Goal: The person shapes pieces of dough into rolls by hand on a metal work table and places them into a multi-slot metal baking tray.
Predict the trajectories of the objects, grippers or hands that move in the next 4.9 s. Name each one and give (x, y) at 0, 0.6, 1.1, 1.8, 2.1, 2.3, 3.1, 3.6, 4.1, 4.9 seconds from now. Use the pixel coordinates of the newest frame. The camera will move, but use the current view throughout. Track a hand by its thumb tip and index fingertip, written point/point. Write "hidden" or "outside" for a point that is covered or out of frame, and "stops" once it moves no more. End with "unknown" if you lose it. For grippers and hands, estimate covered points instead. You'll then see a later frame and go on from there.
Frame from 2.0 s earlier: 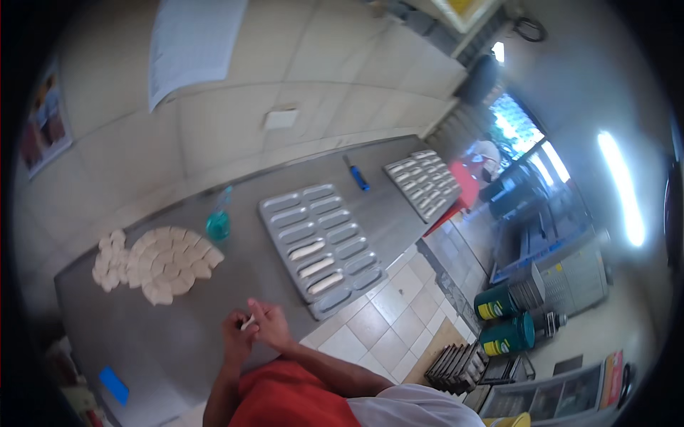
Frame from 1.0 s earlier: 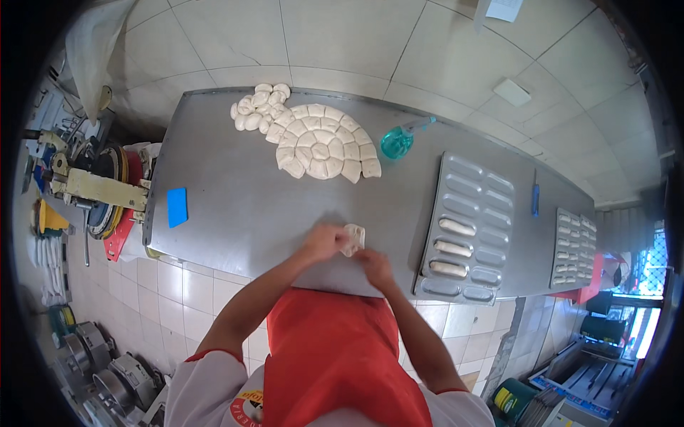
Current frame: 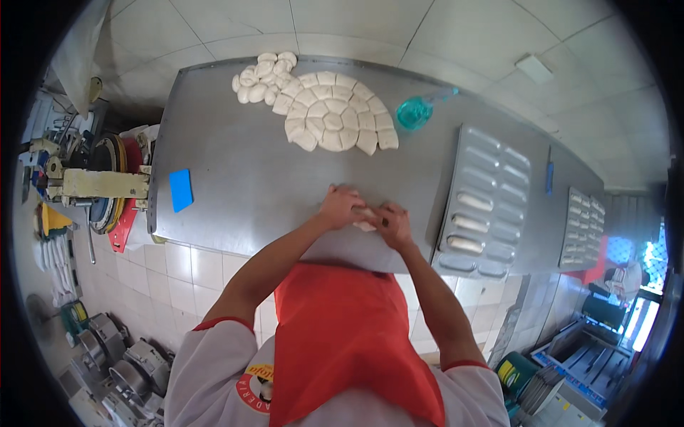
pale dough piece: (364, 220) (366, 220) (368, 220) (372, 215) (374, 213) (360, 237) (363, 200) (368, 221) (370, 211) (481, 180)
left hand: (363, 220)/(361, 207) (362, 227)/(358, 212) (363, 222)/(362, 210) (366, 255)/(344, 207) (384, 237)/(359, 184) (375, 287)/(374, 237) (395, 194)/(378, 158) (359, 234)/(359, 205) (345, 215)/(349, 205) (452, 176)/(456, 167)
right hand: (371, 219)/(374, 208) (366, 230)/(370, 216) (365, 226)/(372, 210) (353, 231)/(356, 210) (353, 192)/(361, 169) (350, 256)/(354, 234) (367, 190)/(376, 166) (377, 231)/(387, 206) (391, 223)/(390, 212) (487, 189)/(487, 183)

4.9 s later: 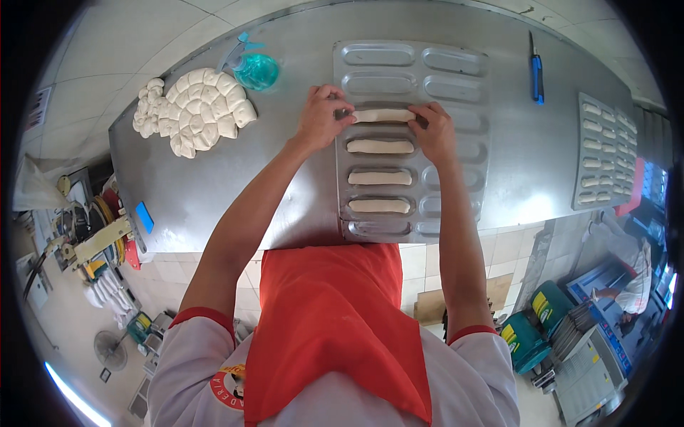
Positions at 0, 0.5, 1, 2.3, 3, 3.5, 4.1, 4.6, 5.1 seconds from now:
pale dough piece: (147, 127) (147, 127) (150, 129) (275, 235) (276, 196) (283, 195) stops
left hand: (351, 119)/(352, 106) (298, 135)/(296, 119) (162, 125)/(154, 120) (278, 218)/(280, 209) (283, 218)/(283, 200) (280, 221)/(283, 200) (284, 177)/(286, 167) (285, 189)/(282, 178) (284, 196)/(284, 181)
right hand: (413, 121)/(411, 112) (439, 126)/(450, 107) (388, 191)/(395, 175) (291, 206)/(284, 208) (289, 210)/(288, 197) (294, 225)/(291, 206) (294, 180)/(299, 171) (296, 189)/(298, 175) (290, 197)/(295, 181)

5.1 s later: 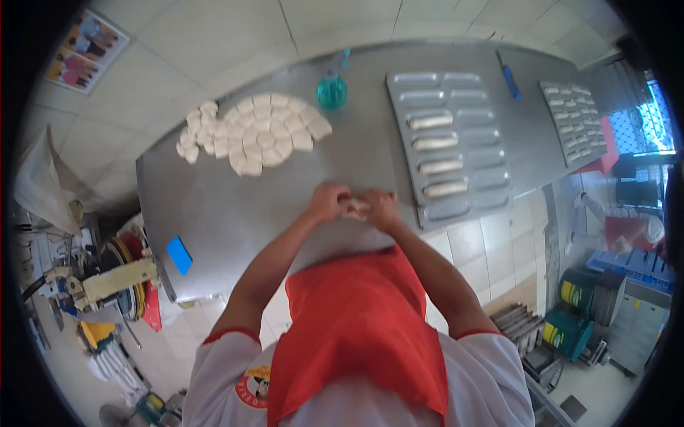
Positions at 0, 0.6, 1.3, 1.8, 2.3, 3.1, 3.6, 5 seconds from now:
pale dough piece: (356, 205) (355, 210) (354, 214) (355, 221) (364, 176) (358, 173) hidden (360, 204)
left hand: (351, 210)/(347, 198) (353, 219)/(347, 203) (352, 221)/(351, 206) (322, 240)/(308, 210) (356, 242)/(339, 196) (372, 158)/(356, 134) (370, 158)/(351, 134) (288, 218)/(289, 230)
right hand: (356, 210)/(358, 196) (358, 218)/(358, 201) (360, 224)/(360, 205) (356, 237)/(362, 217) (353, 160)/(359, 141) (350, 158)/(351, 137) (349, 161)/(349, 135) (348, 206)/(348, 193)

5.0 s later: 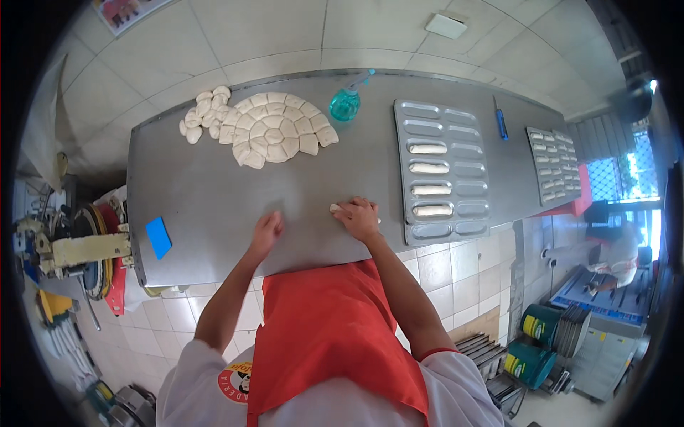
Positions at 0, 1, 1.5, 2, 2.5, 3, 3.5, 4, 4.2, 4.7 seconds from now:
pale dough piece: (354, 213) (356, 214) (354, 213) (387, 169) (423, 130) stops
pale dough piece: (193, 135) (193, 135) (193, 135) (193, 135) (193, 135) (193, 135) (208, 138) (294, 201) (348, 197) (354, 206)
left hand: (279, 217)/(278, 229) (337, 237)/(338, 217) (336, 231)/(340, 206) (364, 176)/(364, 169) (404, 138)/(403, 131) (315, 157)/(315, 154) (220, 145)/(215, 151) (291, 182)/(302, 194) (341, 180)/(342, 196) (344, 179)/(345, 202)
right hand: (340, 215)/(341, 203) (357, 242)/(365, 220) (358, 237)/(364, 213) (404, 179)/(403, 172) (435, 140)/(433, 133) (446, 160)/(456, 150) (331, 208)/(333, 196) (312, 203)/(308, 198) (355, 199)/(345, 197) (365, 204)/(365, 195)

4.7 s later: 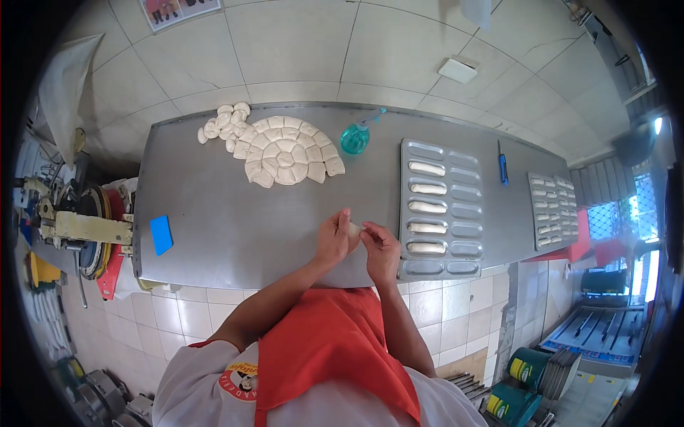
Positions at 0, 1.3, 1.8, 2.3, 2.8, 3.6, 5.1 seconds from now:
pale dough piece: (352, 234) (330, 222) (322, 231) (324, 231) (325, 231) (328, 236) (318, 239)
left hand: (346, 208)/(344, 230) (319, 208)/(318, 211) (324, 255)/(326, 239) (325, 227)/(326, 217) (327, 233)/(324, 223) (327, 242)/(325, 231) (338, 271)/(336, 238)
right hand: (362, 234)/(364, 226) (325, 238)/(328, 231) (332, 257)/(328, 241) (333, 227)/(332, 218) (333, 236)/(336, 226) (333, 244)/(333, 229) (320, 256)/(331, 236)

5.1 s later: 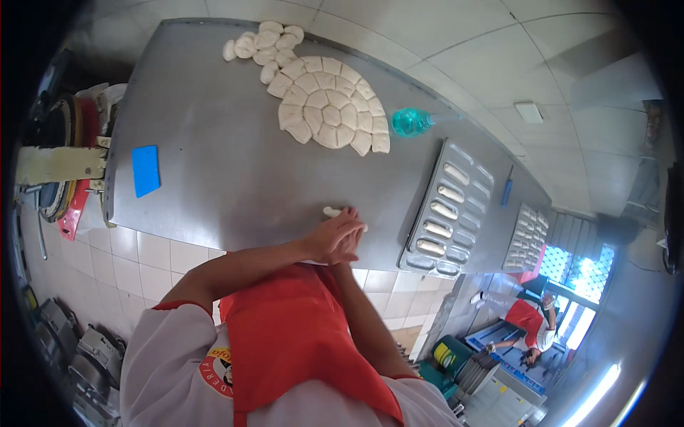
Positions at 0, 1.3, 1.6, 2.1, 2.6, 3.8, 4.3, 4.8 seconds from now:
pale dough piece: (344, 219) (357, 217) (379, 207) (457, 156) stops
pale dough piece: (268, 74) (268, 74) (268, 74) (268, 74) (268, 74) (370, 226) (332, 216) (332, 221)
left hand: (355, 256)/(360, 221) (336, 214)/(342, 204) (354, 198)/(360, 194) (435, 150)/(437, 149) (316, 129)/(308, 131) (389, 232)/(371, 229) (326, 219)/(336, 201) (326, 251)/(333, 233)
right hand: (326, 226)/(343, 207) (359, 225)/(365, 212) (386, 214)/(388, 204) (456, 165)/(456, 157) (459, 194)/(467, 185) (401, 224)/(376, 224) (330, 239)/(332, 228) (339, 247)/(333, 231)

